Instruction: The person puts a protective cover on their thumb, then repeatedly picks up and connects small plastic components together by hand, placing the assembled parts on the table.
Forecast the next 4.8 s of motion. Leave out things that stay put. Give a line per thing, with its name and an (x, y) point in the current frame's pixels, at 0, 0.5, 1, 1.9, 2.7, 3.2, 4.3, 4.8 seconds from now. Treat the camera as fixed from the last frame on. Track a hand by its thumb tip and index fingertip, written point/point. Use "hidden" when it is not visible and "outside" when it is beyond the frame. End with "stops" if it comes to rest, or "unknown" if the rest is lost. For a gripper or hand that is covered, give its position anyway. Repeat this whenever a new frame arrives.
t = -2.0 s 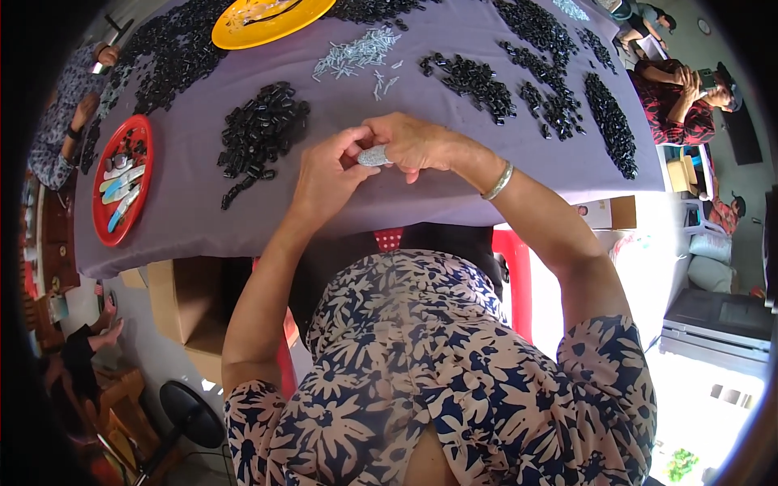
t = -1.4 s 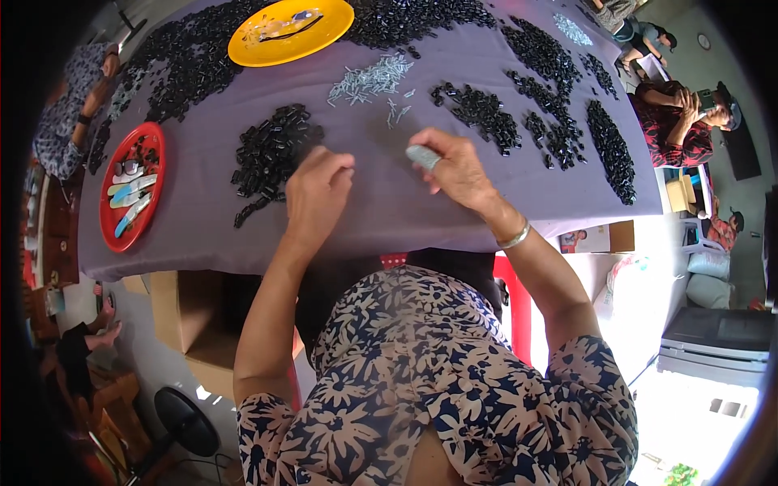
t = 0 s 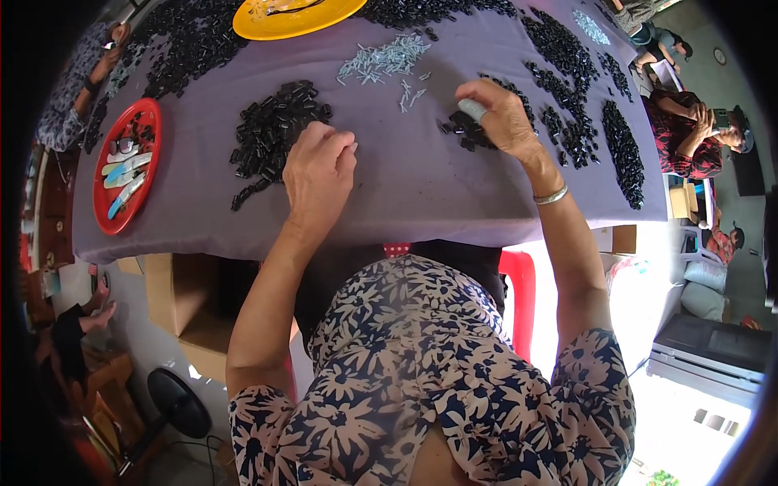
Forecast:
small black plastic piece: hidden hidden hidden (386, 163) (374, 149) (373, 144) (368, 151) (363, 145)
left hand: (349, 148)/(349, 144) (352, 146)/(352, 139) (370, 146)/(346, 168) (384, 172)/(386, 155) (373, 157)/(372, 148) stops
right hand: (463, 107)/(459, 100) (473, 108)/(463, 104) (456, 103)/(459, 100) (398, 160)/(392, 150) (428, 97)/(420, 94) (387, 135)/(388, 133) (386, 141)/(369, 132) (384, 145)/(365, 133)

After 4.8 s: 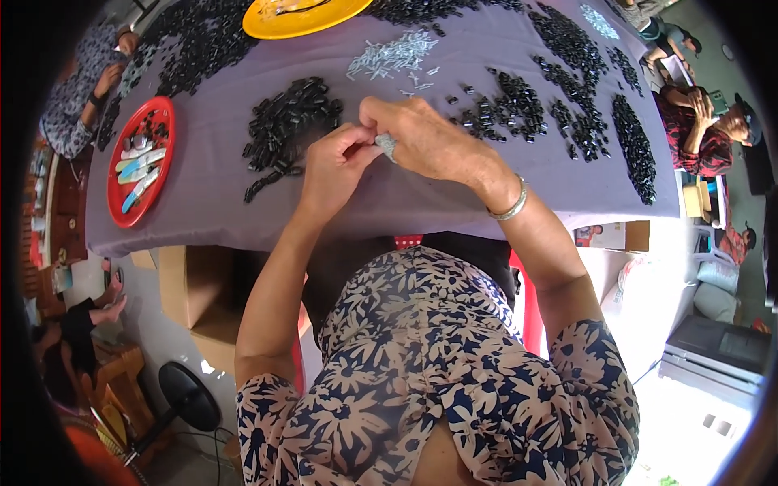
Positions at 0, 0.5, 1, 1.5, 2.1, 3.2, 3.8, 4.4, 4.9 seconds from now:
small black plastic piece: hidden hidden hidden hidden hidden (400, 124) (387, 133) hidden hidden
left hand: (380, 149)/(376, 141) (373, 138)/(371, 131) (376, 140)/(374, 134) (378, 142)/(375, 135) (377, 143)/(375, 134) (381, 144)/(380, 135) (383, 146)/(381, 137) (384, 147)/(378, 143) (390, 162)/(389, 151)
right hand: (392, 137)/(373, 126) (515, 90)/(510, 82) (498, 102)/(483, 96) (475, 98)/(456, 93) (491, 77)/(486, 67) (406, 135)/(400, 119) (410, 130)/(388, 122) (396, 130)/(385, 129) (390, 156)/(396, 149)

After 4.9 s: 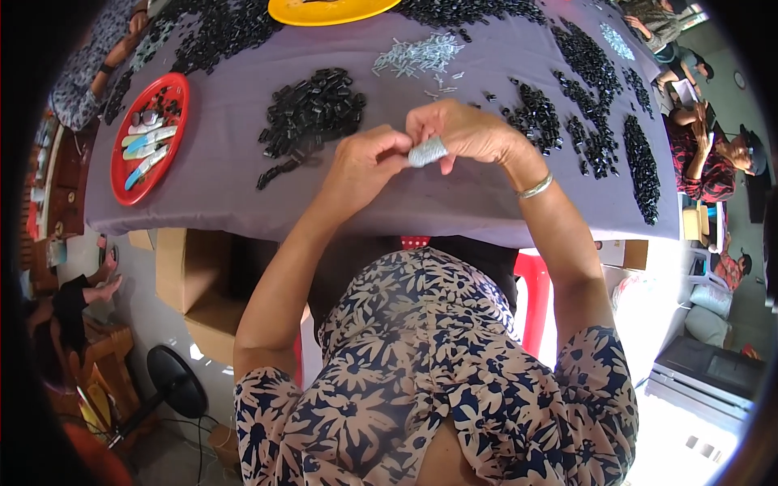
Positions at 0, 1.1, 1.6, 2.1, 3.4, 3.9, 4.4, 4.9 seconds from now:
left hand: (408, 161)/(407, 149) (404, 170)/(398, 157) (348, 131)/(351, 118) (382, 138)/(382, 120) (403, 146)/(402, 138) stops
right hand: (410, 155)/(415, 148) (400, 168)/(401, 157) (515, 83)/(508, 80) (480, 107)/(474, 103) (444, 102)/(442, 98) (443, 99)/(441, 100) (419, 131)/(409, 124) (426, 136)/(402, 130)

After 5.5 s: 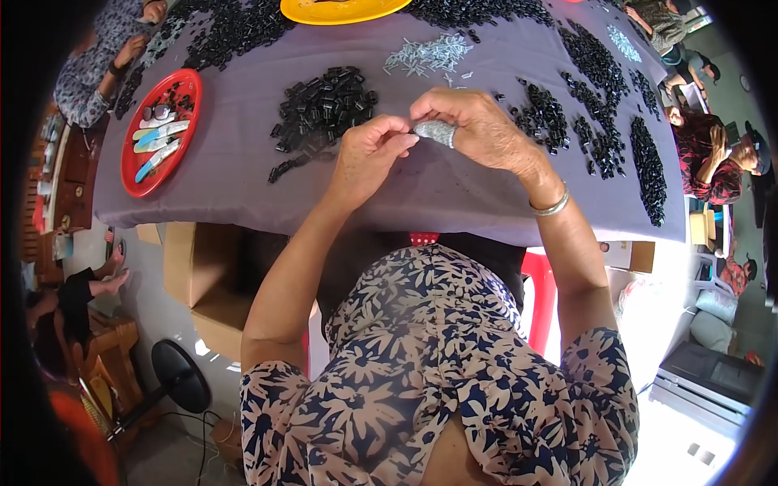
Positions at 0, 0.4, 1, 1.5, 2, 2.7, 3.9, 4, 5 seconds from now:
small black plastic piece: hidden hidden hidden (472, 99) (423, 124) hidden hidden hidden hidden
left hand: (413, 139)/(413, 135) (404, 139)/(404, 136) (408, 139)/(408, 133) (411, 138)/(412, 131) (414, 138)/(413, 132) (413, 143)/(411, 137) (416, 175)/(414, 127) (416, 168)/(414, 121) (353, 117)/(351, 108)
right hand: (447, 125)/(417, 114) (414, 130)/(411, 120) (514, 91)/(507, 79) (474, 110)/(473, 100) (439, 126)/(425, 114) (428, 133)/(413, 125) (414, 164)/(422, 164) (416, 159)/(423, 159) (513, 137)/(513, 129)

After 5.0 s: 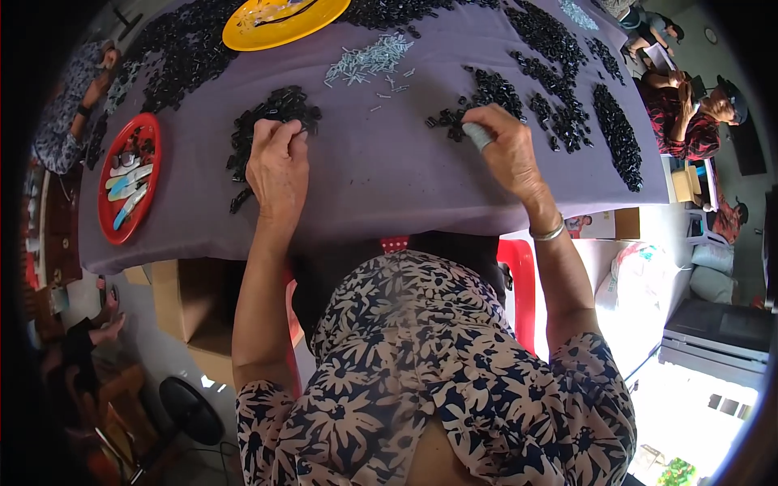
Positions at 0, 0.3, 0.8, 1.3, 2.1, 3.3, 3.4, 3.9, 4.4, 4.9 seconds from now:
left hand: (301, 136)/(298, 127) (341, 143)/(339, 136) (347, 146)/(344, 138) unknown
right hand: (466, 127)/(464, 119) (469, 109)/(450, 97) (448, 110)/(437, 106) (456, 106)/(448, 99) (391, 137)/(390, 127) (380, 125)/(354, 118) (377, 125)/(354, 119) (369, 132)/(353, 134) (373, 146)/(363, 132) (455, 112)/(451, 104)

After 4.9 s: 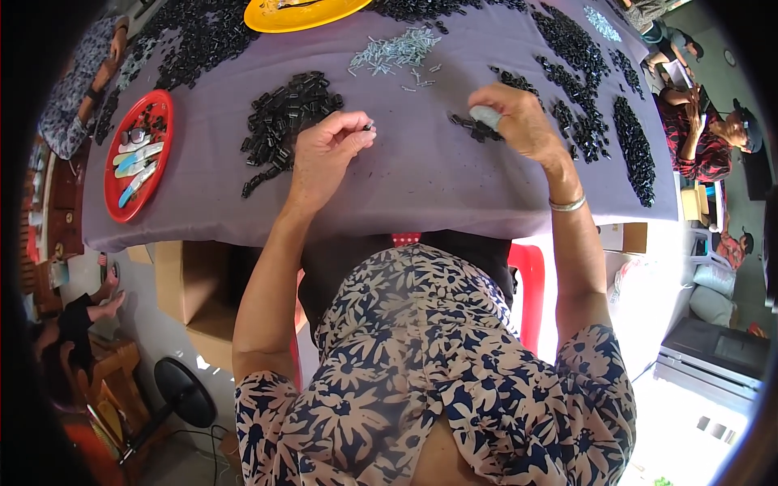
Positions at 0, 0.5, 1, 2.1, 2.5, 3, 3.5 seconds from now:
small black plastic piece: (367, 128) (379, 136) (382, 134) hidden hidden hidden hidden
small black plastic piece: hidden (435, 118) (388, 125) hidden hidden hidden hidden
left hand: (370, 135)/(371, 127) (381, 144)/(380, 135) (382, 146)/(378, 135) (391, 161)/(380, 138) (390, 167)/(381, 127) (389, 164)/(384, 117) (387, 164)/(392, 132)
right hand: (480, 113)/(476, 104) (448, 126)/(444, 118) (418, 117)/(390, 112) (394, 154)/(388, 147) (386, 169)/(387, 160) (383, 161)/(383, 158) (379, 160)/(382, 152)

